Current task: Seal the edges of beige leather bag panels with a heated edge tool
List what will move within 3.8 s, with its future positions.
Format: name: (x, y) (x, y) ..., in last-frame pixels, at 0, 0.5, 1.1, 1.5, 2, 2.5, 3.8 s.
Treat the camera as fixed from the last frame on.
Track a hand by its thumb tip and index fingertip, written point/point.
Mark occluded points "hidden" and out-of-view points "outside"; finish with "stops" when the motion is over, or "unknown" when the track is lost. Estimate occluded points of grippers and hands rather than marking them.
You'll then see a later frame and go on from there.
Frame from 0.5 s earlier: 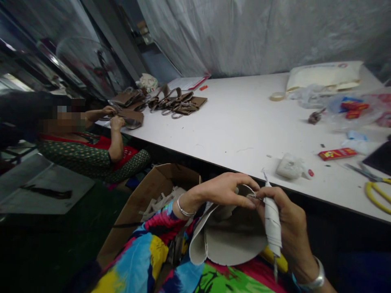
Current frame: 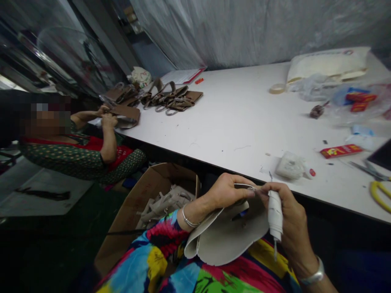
white-wrapped heated edge tool: (275, 213) (355, 213) (336, 185) (333, 183) (316, 195) (308, 192) (325, 185)
beige leather bag: (227, 230) (241, 220) (244, 216) (246, 217) (247, 223) (247, 224) (243, 214)
left hand: (257, 195)/(255, 189) (262, 187)/(258, 188) (265, 187)/(261, 188) (266, 191)/(263, 191) (268, 199)/(266, 196) (267, 200)/(266, 199) (259, 186)/(256, 183)
right hand: (261, 194)/(263, 193) (323, 188)/(318, 187) (311, 171)/(310, 174) (312, 172)/(310, 173) (287, 186)/(284, 192) (281, 186)/(281, 195) (306, 172)/(303, 174)

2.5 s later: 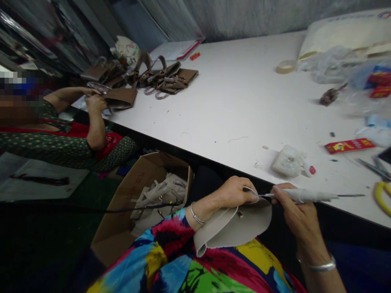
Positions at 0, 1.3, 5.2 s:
white-wrapped heated edge tool: (304, 195) (325, 189) hidden
beige leather bag: (233, 224) (230, 214) hidden
left hand: (258, 200)/(257, 198) (251, 184)/(248, 181) unknown
right hand: (274, 187)/(273, 196) (305, 173)/(302, 174) unknown

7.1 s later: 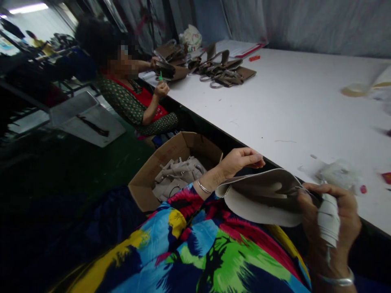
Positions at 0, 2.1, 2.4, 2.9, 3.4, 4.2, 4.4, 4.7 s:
white-wrapped heated edge tool: (329, 220) (302, 205) (303, 210) (320, 214) (304, 200) outside outside (386, 204)
beige leather bag: (264, 196) (235, 205) (237, 205) (238, 210) (244, 200) (251, 183) (254, 197) (257, 198)
right hand: (300, 190)/(314, 188) (276, 190)/(276, 182) (280, 190)/(279, 184) (290, 185)/(292, 185) (288, 179)/(292, 181) (371, 188)/(362, 192) (375, 184)/(363, 188) (364, 184)/(354, 185)

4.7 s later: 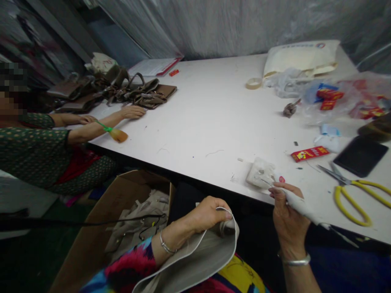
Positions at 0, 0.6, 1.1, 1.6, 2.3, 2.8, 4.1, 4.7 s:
white-wrapped heated edge tool: (298, 204) (288, 212) (272, 214) (270, 223) (297, 204) hidden (255, 204) (280, 246)
beige leather bag: (192, 259) (199, 261) (202, 261) (196, 265) (191, 256) (194, 257) (195, 259) (196, 260)
left hand: (232, 217)/(230, 217) (233, 224)/(232, 222) (235, 229)/(233, 226) (232, 228)/(229, 226) (224, 217)/(222, 213) (225, 217)/(222, 214) (228, 221)/(225, 217) (226, 222)/(225, 219)
right hand: (277, 189)/(274, 187) (263, 200)/(258, 206) (244, 211)/(246, 219) (245, 211)/(244, 220) (276, 189)/(276, 187) unknown

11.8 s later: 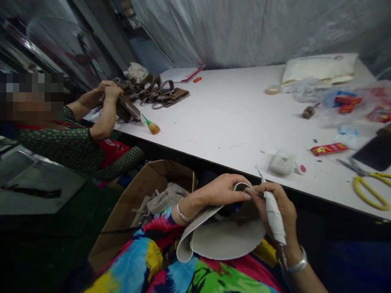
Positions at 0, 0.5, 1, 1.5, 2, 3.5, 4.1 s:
white-wrapped heated edge tool: (274, 216) (319, 201) (322, 178) (315, 178) (304, 182) (324, 180) (316, 178)
beige leather bag: (223, 228) (231, 213) (233, 208) (236, 209) (236, 209) (228, 199) (224, 195)
left hand: (251, 199)/(252, 192) (252, 179)/(245, 180) (253, 178)/(251, 179) (258, 181)/(255, 182) (261, 186)/(258, 185) (242, 166)/(238, 167) (238, 165)/(234, 165)
right hand: (249, 191)/(256, 193) (297, 180)/(293, 176) (302, 165)/(301, 168) (296, 166)/(297, 169) (282, 174)/(279, 179) (305, 166)/(304, 170) (296, 167)/(294, 170)

